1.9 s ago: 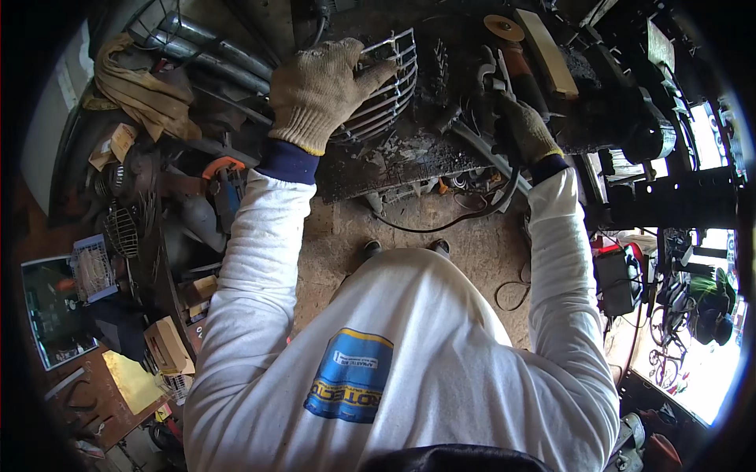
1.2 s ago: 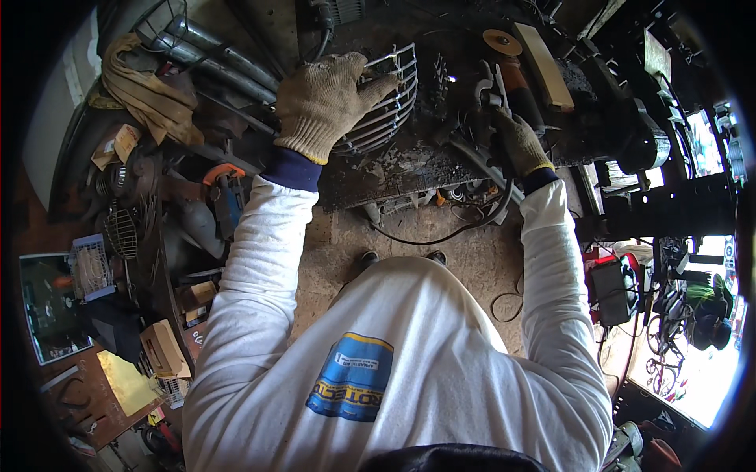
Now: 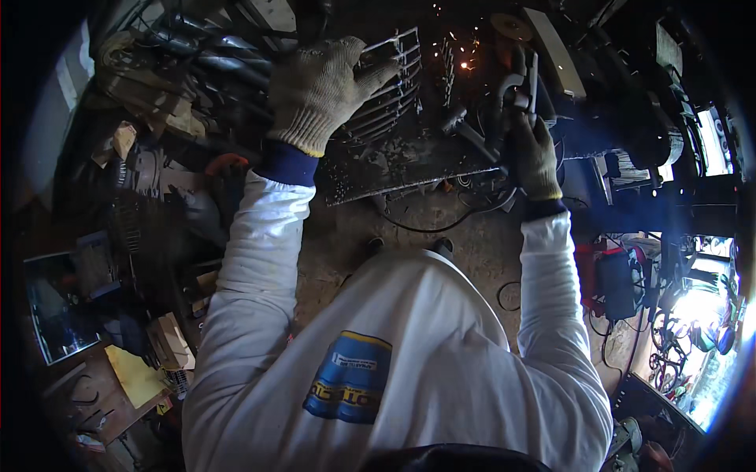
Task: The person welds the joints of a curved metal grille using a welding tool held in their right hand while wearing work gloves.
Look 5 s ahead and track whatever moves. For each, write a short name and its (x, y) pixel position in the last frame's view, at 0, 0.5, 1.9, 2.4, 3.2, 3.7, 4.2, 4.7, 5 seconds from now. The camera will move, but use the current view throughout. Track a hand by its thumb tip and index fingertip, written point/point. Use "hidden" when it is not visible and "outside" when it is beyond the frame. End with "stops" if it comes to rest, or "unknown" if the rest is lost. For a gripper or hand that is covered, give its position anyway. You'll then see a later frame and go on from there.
curved metal grille: (379, 90) (382, 90) (388, 115) (388, 113) (388, 111) (388, 110) (381, 111) (391, 108) (391, 110)
welding electrode holder with rod: (519, 100) (483, 178) (467, 221) (465, 217) (465, 215) (466, 213) (463, 212) (482, 213) (466, 212)
left hand: (392, 71)/(350, 54) (394, 74)/(349, 65) (374, 140)/(334, 111) (374, 140)/(332, 110) (360, 138)/(346, 115) (365, 125)/(337, 102) (366, 130)/(335, 103) (374, 122)/(353, 99) (364, 129)/(350, 99)
right hand: (515, 115)/(508, 119) (475, 204)/(485, 180) (460, 251)/(470, 215) (460, 245)/(469, 215) (470, 243)/(466, 222) (461, 242)/(470, 211) (463, 237)/(464, 210) (472, 239)/(470, 214) (460, 240)/(470, 210)

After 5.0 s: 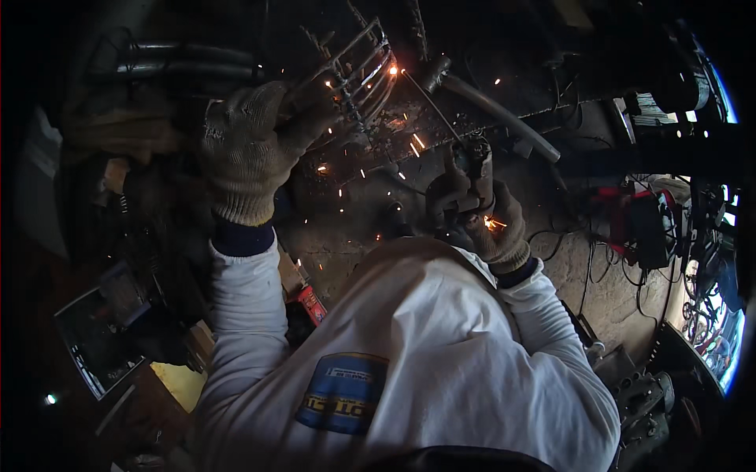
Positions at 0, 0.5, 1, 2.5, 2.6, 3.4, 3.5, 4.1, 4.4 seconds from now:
curved metal grille: (347, 84) (345, 83) (346, 83) (347, 78) (346, 79) (346, 74) (345, 75) (344, 76) (331, 83)
welding electrode holder with rod: (468, 183) (461, 181) (490, 176) (459, 174) (459, 171) (462, 176) (457, 175) (451, 174) (451, 174)
left hand: (322, 114)/(293, 86) (331, 113)/(286, 89) (320, 109)/(303, 84) (336, 103)/(287, 80) stops
right hand: (464, 218)/(473, 177) (459, 217)/(468, 177) (479, 214)/(476, 180) (465, 211)/(464, 171) (466, 213)/(464, 169) (464, 211)/(470, 170) (462, 210)/(468, 169) (455, 212)/(460, 169) (457, 210)/(455, 173)

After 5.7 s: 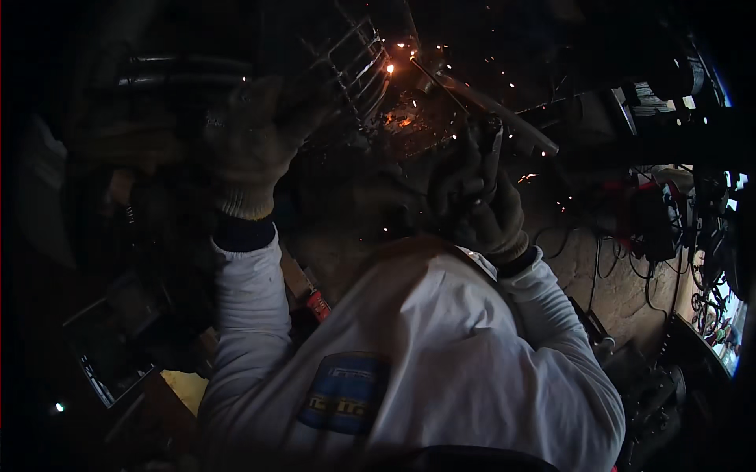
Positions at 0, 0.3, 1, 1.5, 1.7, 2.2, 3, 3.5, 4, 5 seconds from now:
curved metal grille: (341, 81) (354, 76) (332, 87) (350, 79) (344, 80) (346, 79) (344, 83) (344, 82) (344, 81) (330, 92)
welding electrode holder with rod: (470, 165) (464, 165) (457, 164) (458, 160) (466, 162) (458, 165) (454, 164) (452, 169) (473, 161) (463, 172)
left hand: (303, 100)/(293, 76) (338, 95)/(304, 75) (334, 99)/(300, 89) (333, 97)/(301, 81) (335, 107)/(297, 84) (340, 98)/(299, 86) (331, 102)/(292, 87) (318, 103)/(290, 94) (310, 102)/(319, 82) (293, 94)/(267, 85)
right hand: (477, 205)/(466, 170) (468, 204)/(470, 166) (463, 200)/(460, 166) (459, 202)/(452, 171) (472, 202)/(462, 170) (463, 205)/(464, 168) (461, 204)/(459, 166) (458, 204)/(456, 171) (471, 204)/(469, 167) (470, 216)/(471, 173)

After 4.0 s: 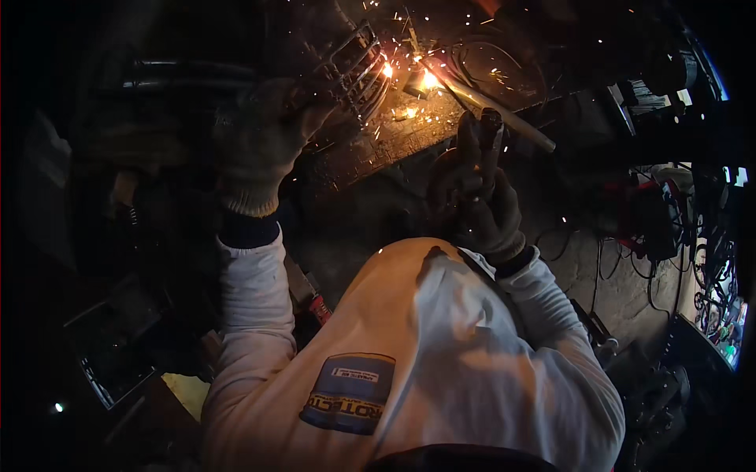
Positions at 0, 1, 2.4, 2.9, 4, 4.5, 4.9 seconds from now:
curved metal grille: (343, 83) (330, 93) (315, 95) (302, 96) (317, 90) stops
welding electrode holder with rod: (470, 159) (461, 171) (437, 174) stops
left hand: (311, 103)/(319, 83) (294, 94)/(269, 87) (277, 97)/(255, 89) (273, 98)/(249, 87) (275, 89)/(257, 76) (274, 89)/(258, 77) (281, 88)/(262, 78)
right hand: (468, 201)/(466, 166) (468, 213)/(468, 172) (448, 214)/(451, 170) (455, 207)/(443, 169) (449, 210)/(452, 167) stops

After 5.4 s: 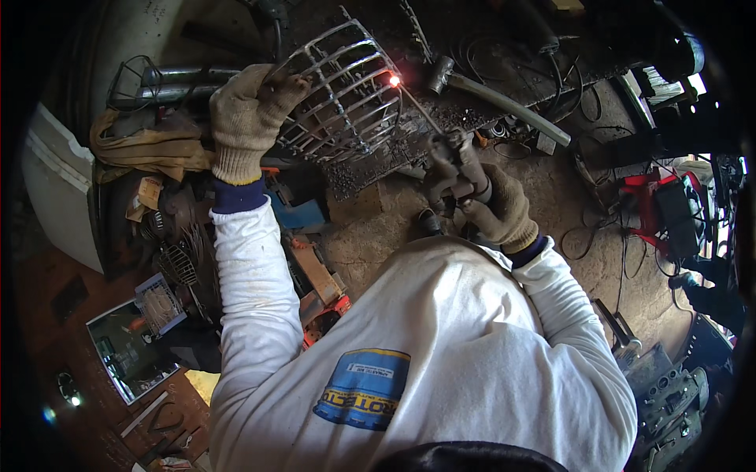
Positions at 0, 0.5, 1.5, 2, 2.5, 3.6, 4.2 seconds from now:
curved metal grille: (337, 93) (338, 91) (361, 129) stops
welding electrode holder with rod: (456, 169) (516, 155) (466, 203) (462, 205) (461, 202) (479, 197) (465, 199)
left hand: (301, 82)/(288, 73) (285, 77)/(292, 64) (371, 68)/(364, 69) stops
right hand: (469, 207)/(470, 164) (519, 191)/(504, 163) (470, 231)/(479, 195) (468, 234)/(477, 200) (467, 232)/(475, 197) (477, 228)/(483, 196) (468, 232)/(476, 196)

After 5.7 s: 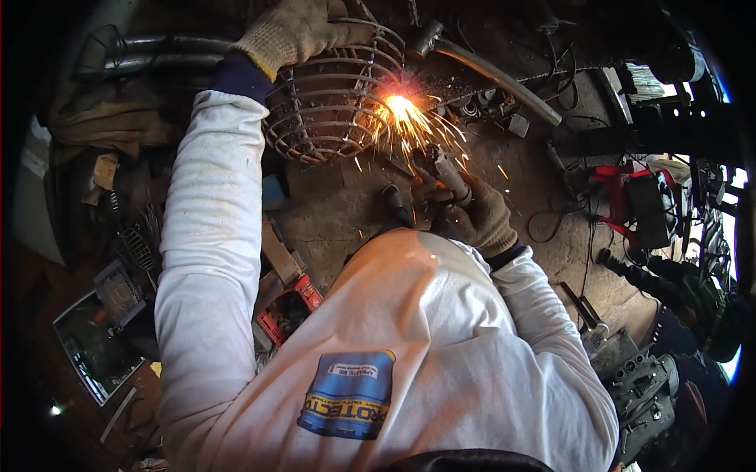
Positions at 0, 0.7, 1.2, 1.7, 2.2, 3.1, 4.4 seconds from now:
curved metal grille: (333, 90) (335, 91) (334, 91) (325, 91) (306, 61) (317, 58) (307, 60)
welding electrode holder with rod: (443, 173) (440, 174) (438, 170) (474, 164) (459, 165) hidden (460, 139)
left hand: (339, 21)/(343, 10) (341, 21)/(332, 37) (338, 19)/(334, 24) (329, 20)/(341, 24) (256, 27)/(263, 19) (296, 42)/(266, 30) (256, 47)/(260, 32)
right hand: (444, 211)/(455, 168) (444, 209)/(453, 172) (444, 204)/(448, 173) (471, 196)/(473, 171) (458, 210)/(463, 168) unknown

